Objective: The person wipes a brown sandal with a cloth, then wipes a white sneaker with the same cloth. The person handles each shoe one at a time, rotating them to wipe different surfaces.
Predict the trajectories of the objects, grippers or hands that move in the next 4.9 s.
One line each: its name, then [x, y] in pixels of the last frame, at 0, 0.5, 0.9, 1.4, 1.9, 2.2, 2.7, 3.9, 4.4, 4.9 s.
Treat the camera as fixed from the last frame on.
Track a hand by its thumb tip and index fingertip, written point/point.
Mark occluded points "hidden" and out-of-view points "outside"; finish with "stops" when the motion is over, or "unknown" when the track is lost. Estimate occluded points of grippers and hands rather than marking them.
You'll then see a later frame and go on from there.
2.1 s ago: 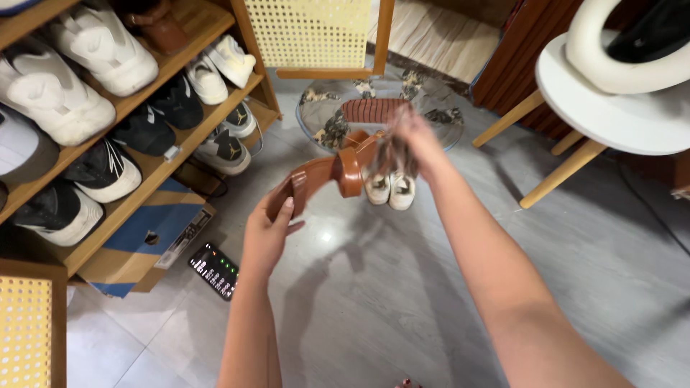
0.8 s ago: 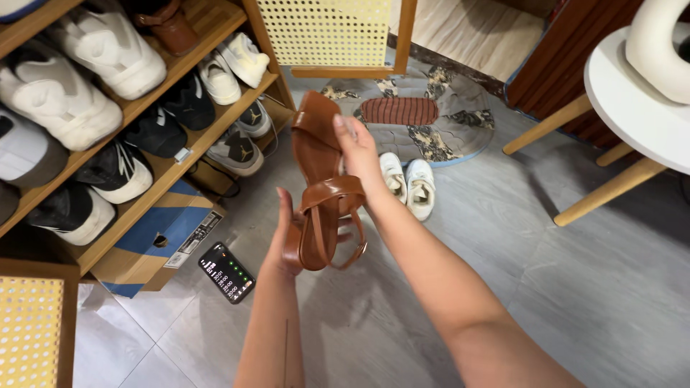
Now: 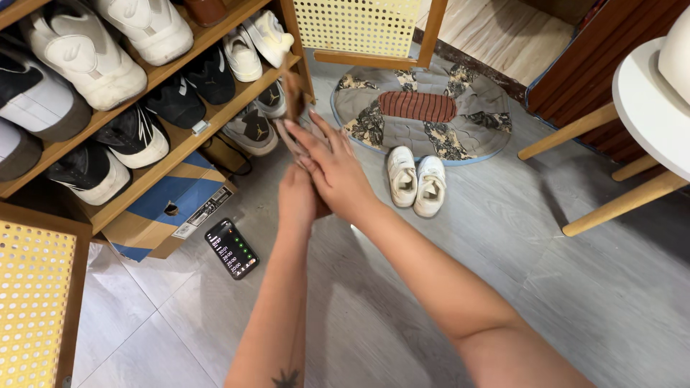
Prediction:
brown heeled sandal: [302, 145] [325, 194] [330, 196] [337, 186] [354, 165] [291, 146] [270, 113] [300, 147] [316, 157] [289, 152]
gray-beige cloth: [291, 136] [314, 152] [322, 156] [329, 140] [346, 106] [298, 168] [258, 160] [277, 184] [294, 187] [374, 255]
left hand: [298, 163]/[315, 168] [311, 182]/[325, 187] [319, 199]/[333, 207] [322, 188]/[341, 193] [334, 144]/[364, 153] [273, 152]/[308, 137] [249, 141]/[301, 128] [295, 174]/[324, 171] [294, 183]/[326, 181] [276, 166]/[314, 166]
right hand: [305, 163]/[296, 127] [327, 159]/[327, 141] [328, 169]/[329, 158] [335, 156]/[339, 144] [356, 135]/[349, 117] [332, 201]/[318, 193] [281, 181]/[269, 134] [287, 203]/[283, 172] [309, 206]/[301, 176] [396, 253]/[393, 230]

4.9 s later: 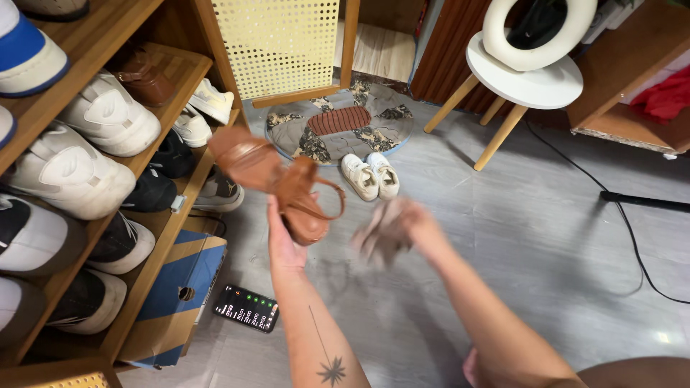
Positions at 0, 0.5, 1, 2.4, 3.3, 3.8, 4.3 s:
brown heeled sandal: [275, 183] [310, 147] [328, 157] [375, 176] [380, 208] [350, 202] [363, 191]
gray-beige cloth: [382, 233] [336, 144] [349, 142] [389, 115] [375, 124] [360, 121] [358, 128]
left hand: [273, 198]/[298, 187] [325, 167]/[329, 162] [333, 177]/[315, 159] [370, 170]/[355, 169] [370, 188]/[356, 188] [335, 184]/[325, 186] [359, 194]/[340, 166]
right hand: [398, 221]/[385, 207] [334, 148]/[331, 115] [342, 162]/[331, 136] [383, 118]/[374, 95] [366, 129]/[358, 123] [356, 137]/[353, 119] [357, 135]/[328, 141]

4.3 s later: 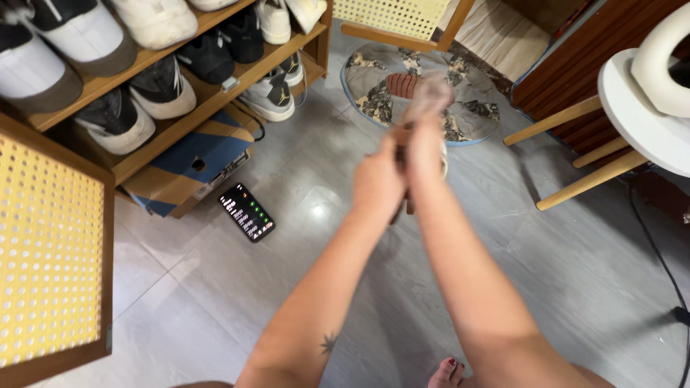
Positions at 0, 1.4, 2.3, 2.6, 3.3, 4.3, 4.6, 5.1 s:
brown heeled sandal: [401, 162] [371, 152] [355, 138] [383, 166] [382, 173] [354, 157] [302, 140] [277, 105]
gray-beige cloth: [429, 97] [389, 124] [417, 113] [409, 109] [408, 108] [373, 99] [351, 101] [336, 117]
left hand: [395, 162]/[392, 126] [361, 134]/[358, 125] [343, 122]/[343, 118] [381, 143]/[381, 136] [386, 149]/[377, 135] [342, 93]/[341, 86] [249, 82]/[265, 87] [284, 84]/[271, 96]
right hand: [424, 102]/[394, 98] [383, 126]/[378, 119] [430, 113]/[413, 101] [400, 104]/[403, 92] [414, 104]/[412, 89] [368, 102]/[372, 79] [412, 90]/[388, 76] [344, 163]/[328, 129]

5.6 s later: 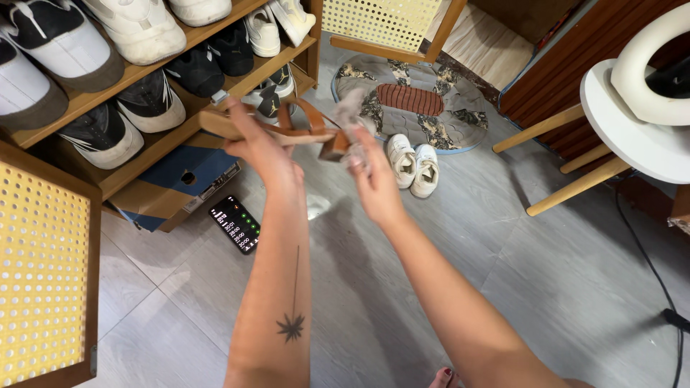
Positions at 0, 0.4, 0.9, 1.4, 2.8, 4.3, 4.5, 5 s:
brown heeled sandal: [282, 131] [321, 151] [321, 129] [321, 116] [347, 212] [366, 169] [375, 192] [369, 201]
gray-beige cloth: [353, 121] [409, 114] [338, 149] [334, 149] [384, 120] [380, 152] [408, 149] [360, 136]
left hand: [231, 102]/[232, 125] [271, 102]/[299, 100] [298, 106]/[328, 122] [285, 101]/[336, 104] [331, 117]/[358, 116] [395, 153]/[386, 119] [395, 159]/[392, 134] [391, 144]/[404, 130]
right hand: [360, 154]/[361, 134] [427, 125]/[405, 114] [335, 181]/[326, 151] [327, 192]/[321, 157] [358, 136]/[346, 88] [396, 137]/[382, 137] [404, 140]/[387, 137] [420, 122]/[403, 123]

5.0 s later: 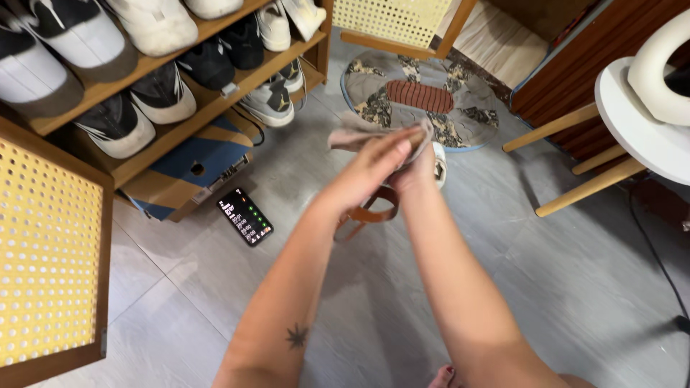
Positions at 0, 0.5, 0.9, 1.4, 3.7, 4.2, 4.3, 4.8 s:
brown heeled sandal: [374, 199] [313, 153] [269, 146] [311, 127] hidden hidden hidden hidden
gray-beige cloth: [367, 135] [344, 138] [358, 168] [370, 204] [386, 111] [378, 232] [382, 228] [375, 175]
small white sneaker: [407, 160] [407, 160] [407, 160] [407, 160] [407, 160] [367, 184] [355, 184] [374, 163]
left hand: [397, 142]/[410, 129] [247, 121]/[286, 107] [188, 146]/[215, 114] [226, 113]/[270, 80] [336, 175]/[348, 176] [342, 174]/[359, 176] [328, 169]/[353, 167] [355, 139]/[371, 137]
right hand: [426, 121]/[409, 122] [368, 140]/[359, 133] [372, 162]/[365, 149] [342, 178]/[368, 130] [431, 83]/[439, 72] [372, 205]/[372, 197] [372, 204]/[370, 185] [358, 115]/[355, 101]

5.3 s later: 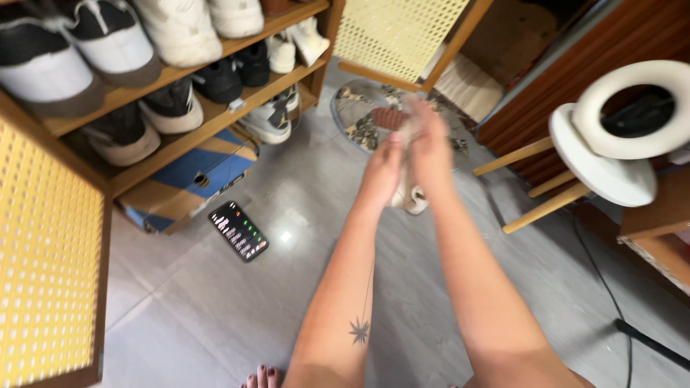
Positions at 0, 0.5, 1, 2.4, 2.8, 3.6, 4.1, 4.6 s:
gray-beige cloth: [413, 116] [400, 129] [473, 135] [435, 147] [433, 151] [410, 168] [410, 142] [401, 140]
small white sneaker: [403, 172] [402, 191] [419, 164] [398, 148] [406, 153] [363, 135] [382, 151] [377, 168]
left hand: [395, 137]/[407, 137] [394, 136]/[400, 139] [398, 135]/[420, 142] [424, 150]/[396, 136] [430, 154]/[403, 137] [356, 115]/[333, 120] [385, 131]/[370, 131] [385, 157]/[367, 146]
right hand: [418, 125]/[413, 107] [405, 141]/[403, 119] [470, 145]/[475, 123] [440, 164]/[440, 146] [441, 148]/[444, 134] [412, 189]/[413, 167] [413, 173]/[409, 144] [405, 167]/[407, 139]

